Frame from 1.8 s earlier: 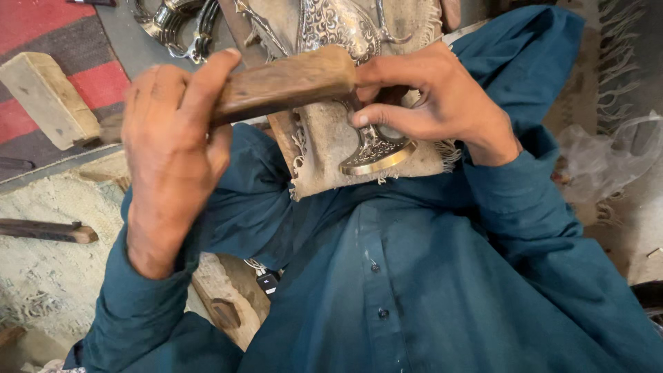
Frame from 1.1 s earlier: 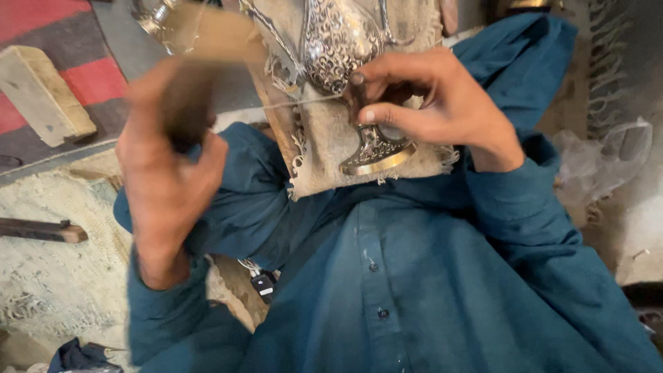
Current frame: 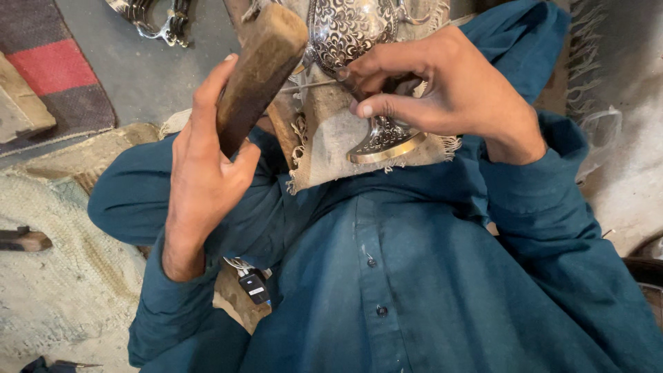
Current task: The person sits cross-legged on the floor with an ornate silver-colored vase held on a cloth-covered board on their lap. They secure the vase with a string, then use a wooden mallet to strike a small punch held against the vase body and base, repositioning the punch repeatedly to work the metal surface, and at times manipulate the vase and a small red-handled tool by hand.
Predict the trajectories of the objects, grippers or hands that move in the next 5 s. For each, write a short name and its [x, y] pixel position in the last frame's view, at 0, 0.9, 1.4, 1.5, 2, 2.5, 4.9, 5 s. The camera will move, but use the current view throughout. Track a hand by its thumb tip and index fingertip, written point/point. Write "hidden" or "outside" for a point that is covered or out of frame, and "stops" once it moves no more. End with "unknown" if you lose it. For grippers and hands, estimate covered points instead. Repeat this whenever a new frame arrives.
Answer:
wooden mallet: [256, 83] [243, 81] [273, 94] [231, 78] [268, 89] [212, 72] [274, 190] [274, 190]
ornate silver vase: [350, 31] [350, 31] [350, 31] [350, 31] [350, 31] [350, 31] [337, 16] [357, 24]
small metal punch with red grip: [346, 78] [344, 78] [345, 79] [345, 79] [345, 81] [345, 82] [432, 28] [440, 40]
thin string: [311, 85] [311, 85] [311, 85] [311, 85] [311, 85] [311, 85] [328, 59] [268, 75]
left hand: [246, 139]/[223, 62] [243, 134]/[210, 80] [245, 128]/[224, 64] [244, 126]/[220, 63] [241, 119]/[219, 57] [239, 115]/[212, 56] outside outside
right hand: [362, 115]/[350, 73] [362, 114]/[359, 73] [364, 113]/[356, 76] [361, 113]/[357, 73] [362, 115]/[354, 74] [361, 115]/[351, 76] [413, 34]/[414, 22] [412, 43]/[420, 32]

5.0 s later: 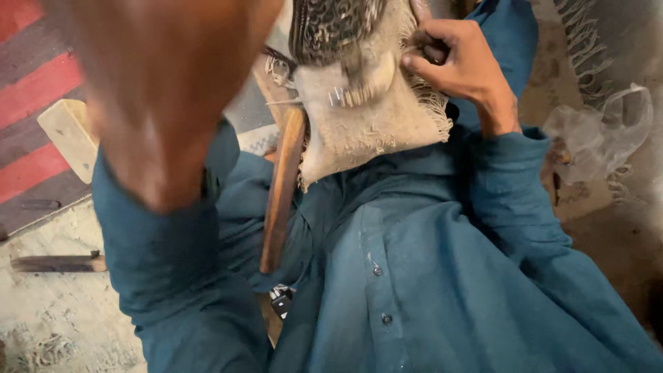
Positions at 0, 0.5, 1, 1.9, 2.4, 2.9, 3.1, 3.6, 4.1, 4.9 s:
ornate silver vase: [334, 26] [330, 50] hidden hidden [191, 129] [189, 120] stops
ornate silver vase: hidden hidden hidden hidden hidden [217, 55] [202, 35] [154, 125] [309, 131] [312, 118]
small metal punch with red grip: [433, 52] hidden hidden [368, 114] [394, 140] [381, 150] [362, 145] [373, 17] hidden hidden
thin string: [285, 102] hidden hidden [315, 112] [325, 123] [320, 125] [315, 122] [321, 84] [316, 68] [318, 75]
left hand: [194, 11]/outside [204, 107]/[173, 76] [365, 62]/[375, 41] unknown
right hand: [408, 58]/[414, 48] [394, 51]/[397, 46] [398, 93]/[395, 80] [368, 116]/[367, 109] [393, 135]/[395, 128] [380, 149]/[377, 134] [359, 143]/[361, 133] [366, 28]/[369, 29] [380, 13]/[374, 10] [413, 13]/[389, 23]

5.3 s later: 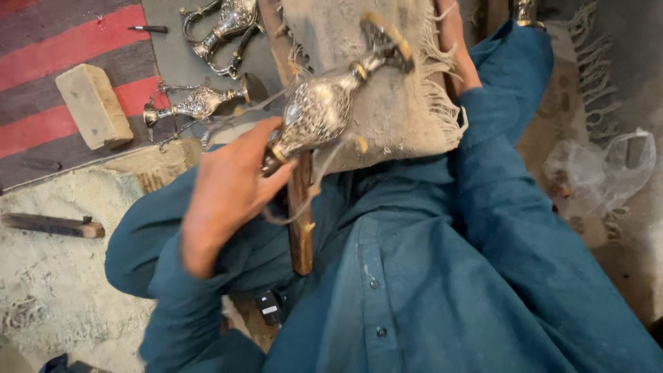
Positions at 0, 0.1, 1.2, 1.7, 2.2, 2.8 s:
wooden mallet: [300, 203] [300, 203] [300, 203] [300, 203] [300, 203] [268, 168]
ornate silver vase: [317, 110] [307, 118] hidden hidden [362, 50] [362, 50]
small metal punch with red grip: hidden hidden [397, 31] hidden hidden [419, 64]
thin string: [331, 70] [331, 70] [334, 85] [335, 86] [351, 100] [351, 100]
left hand: [294, 167]/[277, 120] [281, 175]/[267, 123] unknown

